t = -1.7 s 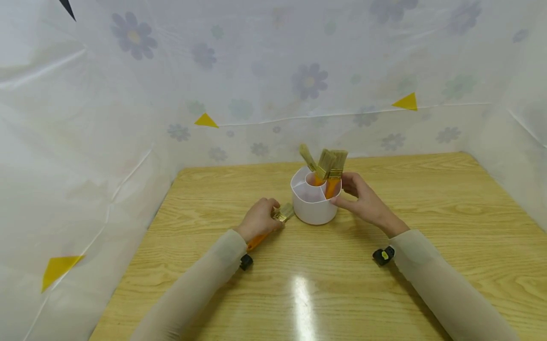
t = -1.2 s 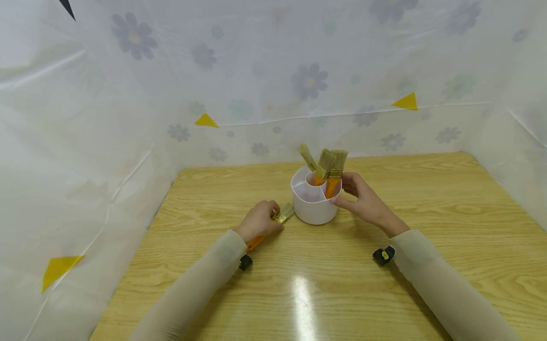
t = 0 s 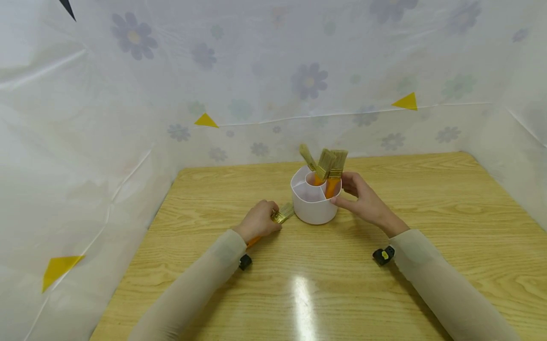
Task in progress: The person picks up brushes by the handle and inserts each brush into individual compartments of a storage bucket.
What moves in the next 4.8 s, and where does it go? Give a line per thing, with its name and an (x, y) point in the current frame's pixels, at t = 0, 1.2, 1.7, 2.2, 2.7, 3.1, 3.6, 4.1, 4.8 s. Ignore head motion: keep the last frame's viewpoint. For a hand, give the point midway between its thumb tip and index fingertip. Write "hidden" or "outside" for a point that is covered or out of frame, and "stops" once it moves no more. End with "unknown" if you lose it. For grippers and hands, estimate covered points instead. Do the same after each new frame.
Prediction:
paintbrush with orange handle: (278, 219) (273, 218) (271, 215) (269, 211) (268, 206) (267, 199) (268, 196) (270, 191) hidden
left hand: (282, 220) (277, 218) (276, 216) (275, 212) (272, 207) (271, 200) (273, 195) (275, 191) unknown

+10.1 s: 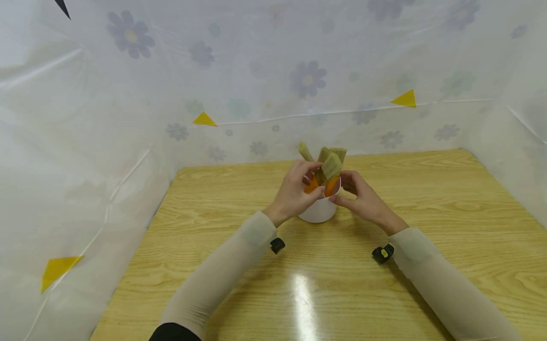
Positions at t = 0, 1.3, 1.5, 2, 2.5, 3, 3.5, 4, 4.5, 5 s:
paintbrush with orange handle: (319, 178) (319, 187) (319, 188) (319, 189) (319, 189) (319, 191) (318, 191) (318, 191) (318, 192) hidden
left hand: (325, 177) (328, 185) (328, 186) (328, 189) stops

